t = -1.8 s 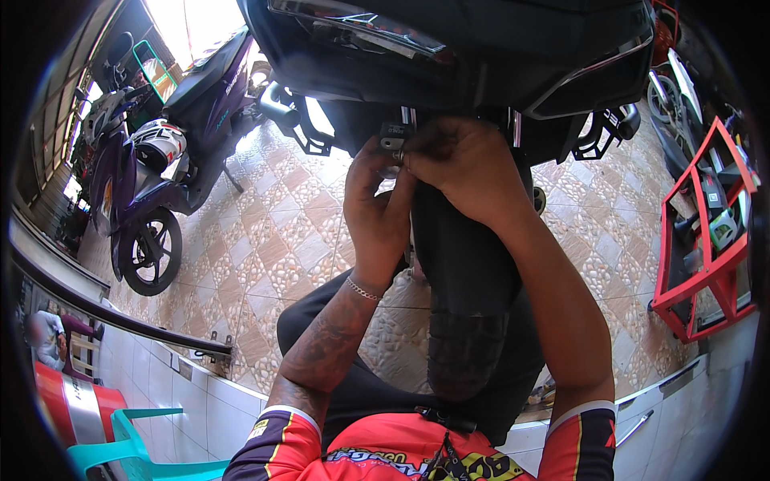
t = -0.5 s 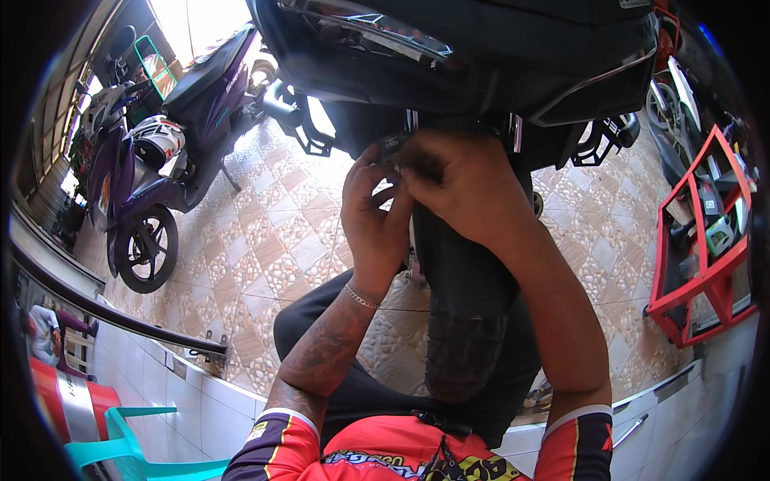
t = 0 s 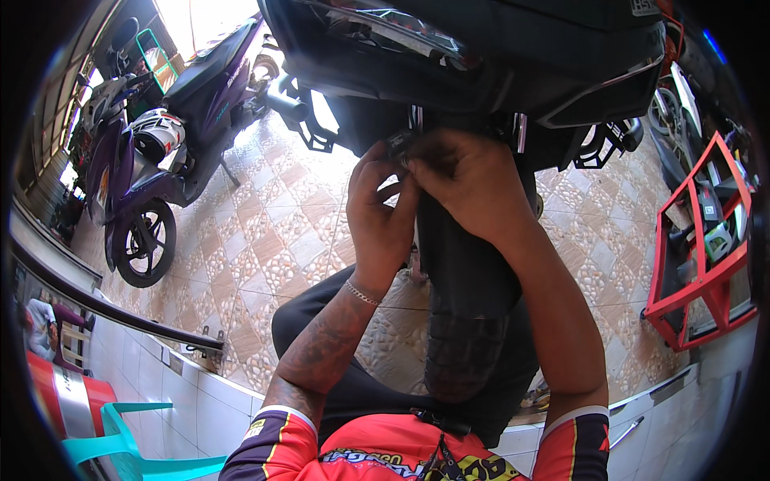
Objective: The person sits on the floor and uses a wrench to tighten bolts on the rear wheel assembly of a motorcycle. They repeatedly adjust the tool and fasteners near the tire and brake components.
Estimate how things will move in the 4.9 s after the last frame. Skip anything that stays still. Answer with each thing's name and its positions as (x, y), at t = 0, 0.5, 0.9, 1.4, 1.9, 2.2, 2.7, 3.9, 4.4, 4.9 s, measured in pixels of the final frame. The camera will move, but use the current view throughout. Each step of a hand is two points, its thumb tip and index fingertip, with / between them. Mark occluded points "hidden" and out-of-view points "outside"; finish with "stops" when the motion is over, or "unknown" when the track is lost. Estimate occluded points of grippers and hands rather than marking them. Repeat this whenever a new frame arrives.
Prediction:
left hand: (411, 178)/(404, 168) (415, 176)/(407, 165) (419, 175)/(409, 169) (420, 178)/(407, 166) (412, 183)/(405, 167) (411, 182)/(406, 160) (417, 177)/(408, 149) (396, 173)/(396, 163) (396, 167)/(398, 161) (401, 167)/(402, 152)
right hand: (417, 164)/(417, 151) (424, 162)/(420, 151) (428, 163)/(425, 150) (413, 166)/(416, 145) (419, 173)/(410, 150) (423, 167)/(414, 144) (425, 160)/(419, 134) (419, 175)/(411, 153) (417, 160)/(423, 152) (415, 159)/(416, 160)

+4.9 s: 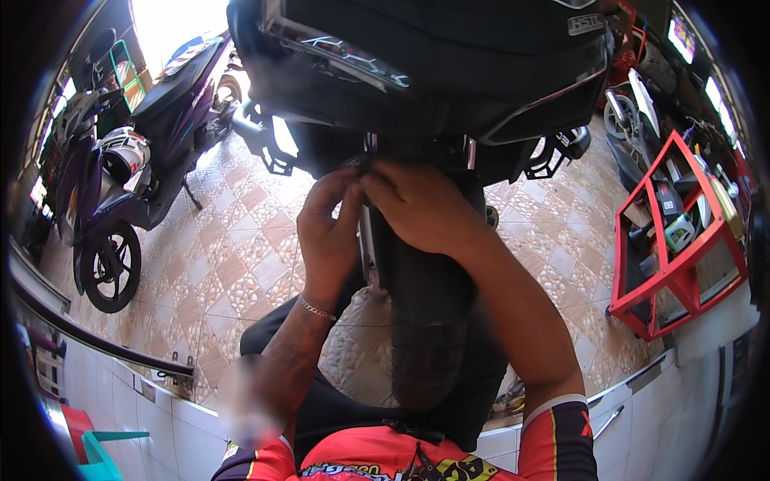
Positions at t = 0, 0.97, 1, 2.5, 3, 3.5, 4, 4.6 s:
right hand: (368, 181)/(369, 182) (374, 183)/(377, 187) (374, 182)/(378, 187) (370, 179)/(380, 178) (373, 186)/(381, 178) (376, 180)/(378, 171) (371, 181)/(376, 166) (364, 209)/(359, 161)

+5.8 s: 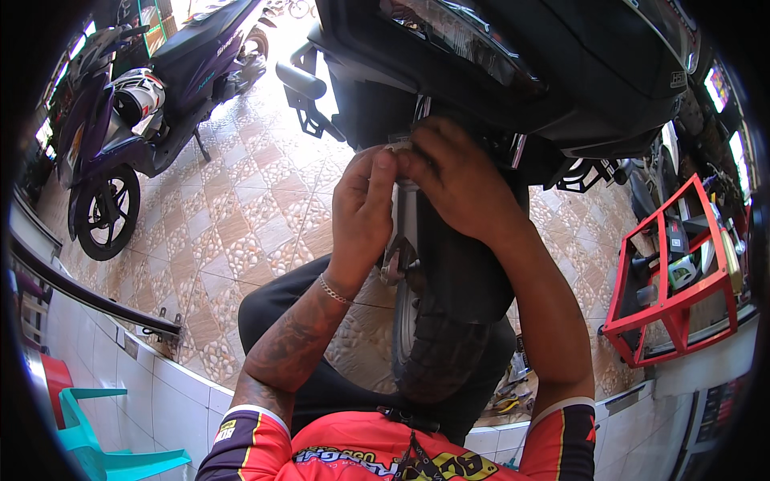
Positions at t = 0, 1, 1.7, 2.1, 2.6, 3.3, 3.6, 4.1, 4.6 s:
small black auxiliary lamp with metal bracket: (398, 147) (400, 146) (394, 147) (405, 145) (422, 117) (429, 105) (434, 100) (435, 101) (440, 105)
left hand: (385, 155)/(402, 152) (396, 162)/(403, 156) (395, 160)/(404, 155) (409, 155)/(407, 150) (430, 122)/(426, 120) (431, 110)/(418, 91) (440, 112)/(426, 95) (440, 112)/(426, 94) (447, 120)/(430, 94)
right hand: (398, 169)/(409, 143) (418, 164)/(421, 146) (414, 157)/(411, 142) (423, 157)/(418, 131) (440, 130)/(435, 108) (461, 104)/(452, 85) (473, 105)/(454, 85) (466, 101)/(455, 88) (468, 102)/(467, 79)

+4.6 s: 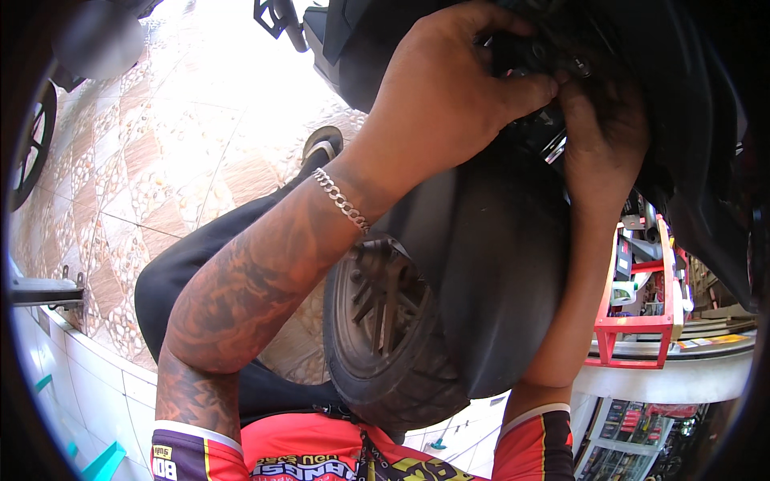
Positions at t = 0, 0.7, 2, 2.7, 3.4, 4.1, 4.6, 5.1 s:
small black auxiliary lamp with metal bracket: (529, 55) (494, 68) (489, 74) (494, 80) (490, 79) (500, 78) (506, 70) (493, 72)
left hand: (551, 87)/(536, 34) (510, 68)/(507, 44) (507, 72)/(495, 55) (522, 89)/(510, 66) (506, 95)/(489, 69) (525, 104)/(519, 73) (528, 111)/(523, 80) (510, 107)/(504, 79)
right hand: (565, 73)/(574, 45) (550, 94)/(552, 63) (535, 74)/(518, 61) (512, 92)/(538, 69) (511, 92)/(538, 60) (514, 100)/(536, 62) (535, 112)/(533, 43) (549, 109)/(538, 89)

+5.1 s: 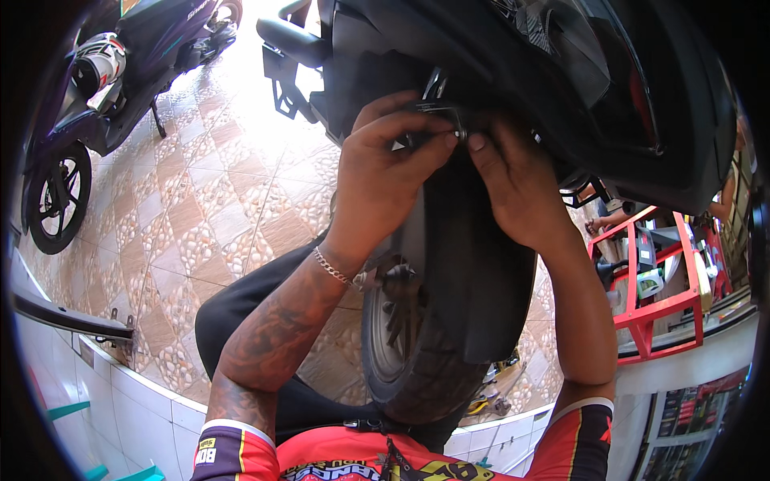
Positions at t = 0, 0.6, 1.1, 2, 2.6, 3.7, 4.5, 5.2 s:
small black auxiliary lamp with metal bracket: (433, 124) (428, 122) (442, 113) (467, 86) (491, 77) (507, 83) (505, 79) (498, 89)
left hand: (447, 145)/(442, 127) (444, 138)/(436, 123) (450, 126)/(449, 115) (467, 105)/(456, 76) (484, 107)/(478, 82) (502, 111)/(491, 81) (515, 100)/(491, 57) (501, 119)/(487, 73)
right hand: (475, 137)/(473, 123) (457, 135)/(447, 116) (487, 126)/(477, 109) (497, 97)/(487, 85) (534, 69)/(506, 64) (558, 84)/(527, 63) (555, 73)/(515, 63) (537, 74)/(519, 54)

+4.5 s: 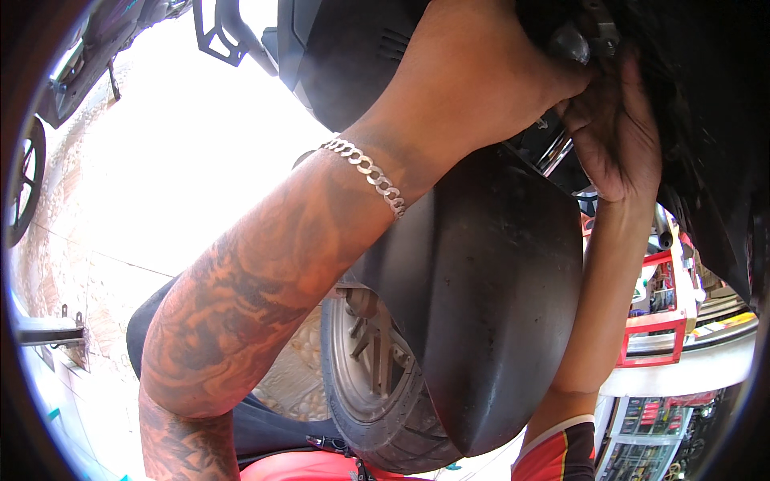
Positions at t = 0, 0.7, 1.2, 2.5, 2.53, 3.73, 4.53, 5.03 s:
small black auxiliary lamp with metal bracket: (570, 41) (561, 51) (558, 60) (580, 47) (579, 47) (582, 40) (587, 40) (577, 42)
left hand: (604, 73)/(569, 1) (584, 95)/(555, 22) (581, 109)/(543, 21) (591, 60)/(569, 3) (591, 59)/(569, 2) (591, 75)/(586, 16) (594, 81)/(586, 17) (589, 85)/(574, 16)
right hand: (632, 57)/(575, 27) (613, 50)/(585, 18) (603, 44)/(578, 12) (588, 21)/(561, 8) (588, 19)/(559, 5) (599, 135)/(597, 125) (609, 44)/(580, 32) (596, 44)/(575, 25)

